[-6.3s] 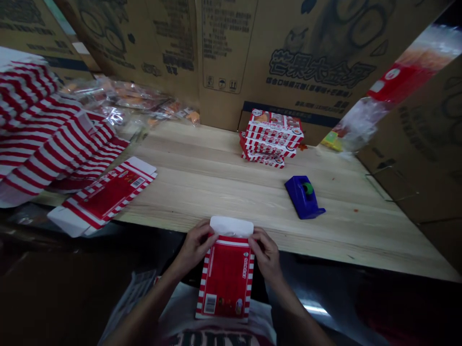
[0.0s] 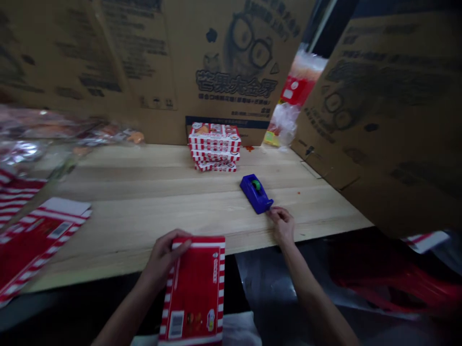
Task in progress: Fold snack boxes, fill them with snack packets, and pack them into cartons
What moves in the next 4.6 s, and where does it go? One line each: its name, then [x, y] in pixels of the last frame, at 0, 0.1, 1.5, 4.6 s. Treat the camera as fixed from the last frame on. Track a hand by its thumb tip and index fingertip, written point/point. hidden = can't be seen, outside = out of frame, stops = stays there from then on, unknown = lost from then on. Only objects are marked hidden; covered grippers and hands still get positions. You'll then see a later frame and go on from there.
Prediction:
red striped snack box: [195, 288] [183, 292] [161, 222] hidden
left hand: [191, 243]/[189, 243] [192, 238]/[191, 239] [159, 232]/[177, 222] unknown

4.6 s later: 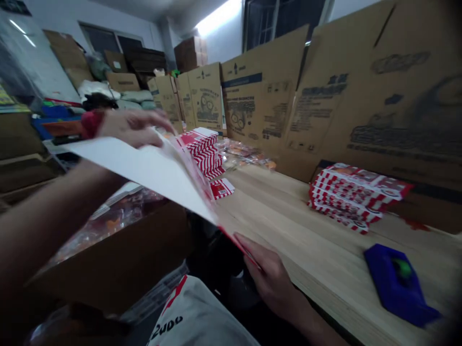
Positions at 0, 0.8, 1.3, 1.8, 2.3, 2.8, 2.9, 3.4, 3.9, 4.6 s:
red and white display carton: [170, 178] [279, 248] [265, 233] [265, 229] [282, 235] [279, 237] [275, 239] [272, 237] [273, 244] [272, 245]
right hand: [248, 264]/[237, 238] [287, 214]/[282, 212] [301, 204]/[294, 207] [233, 250]/[229, 267] [270, 236]/[267, 237] [270, 232]/[271, 229] [267, 231]/[268, 227] [265, 231]/[263, 225] [300, 229]/[321, 216] [305, 184]/[292, 190]

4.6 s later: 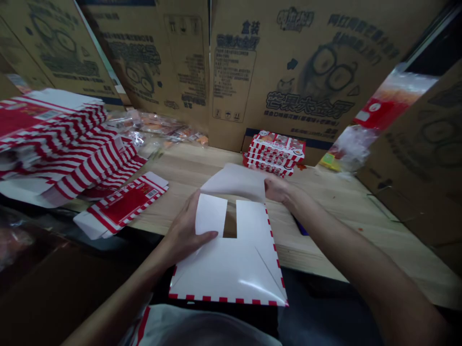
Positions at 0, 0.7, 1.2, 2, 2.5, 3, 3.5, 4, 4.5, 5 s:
red and white display carton: [231, 242] [234, 247] [229, 260] [212, 182] [198, 166] [197, 161] stops
first stack of striped snack boxes: [276, 149] [276, 149] [276, 149] [276, 149] [276, 149] [278, 148] [286, 151] [254, 216] [248, 219] [245, 217]
left hand: [214, 229]/[204, 189] [210, 220]/[204, 191] unknown
right hand: [252, 169]/[237, 175] [235, 233]/[221, 196] [232, 207]/[228, 202] [215, 214]/[208, 213] [216, 203]/[211, 203] [304, 142]/[292, 153] [311, 155]/[304, 158] [276, 244]/[292, 209] [265, 249]/[272, 211] [267, 253]/[263, 194]

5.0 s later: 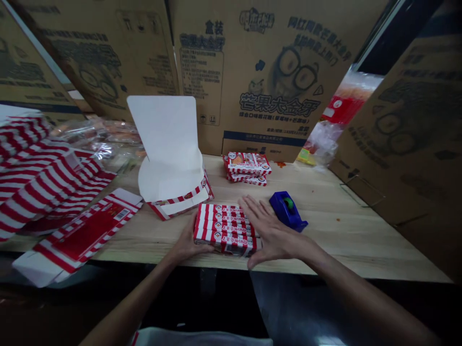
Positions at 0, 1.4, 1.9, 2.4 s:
red and white display carton: [173, 175] [179, 185] [196, 190] [199, 194]
first stack of striped snack boxes: [227, 229] [142, 114] [169, 161] [190, 168]
left hand: [214, 247]/[203, 208] [162, 205]/[134, 191] [159, 202]/[160, 206] [165, 203]/[164, 207]
right hand: [251, 268]/[243, 203] [175, 157]/[178, 90] [184, 164]/[169, 132] [193, 160]/[182, 148]

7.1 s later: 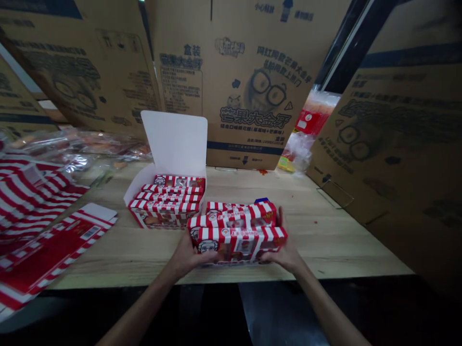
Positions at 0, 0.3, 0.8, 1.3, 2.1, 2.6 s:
second stack of striped snack boxes: [237, 234] [229, 241] [233, 240] [224, 242] stops
left hand: [216, 252]/[206, 218] [204, 277]/[196, 223] [213, 265]/[197, 220] [213, 266]/[199, 220] [190, 180]/[181, 175] [166, 225]/[177, 190]
right hand: [265, 256]/[279, 208] [252, 278]/[267, 219] [258, 271]/[267, 217] [241, 271]/[225, 219] [244, 261]/[223, 219] [242, 257]/[223, 217]

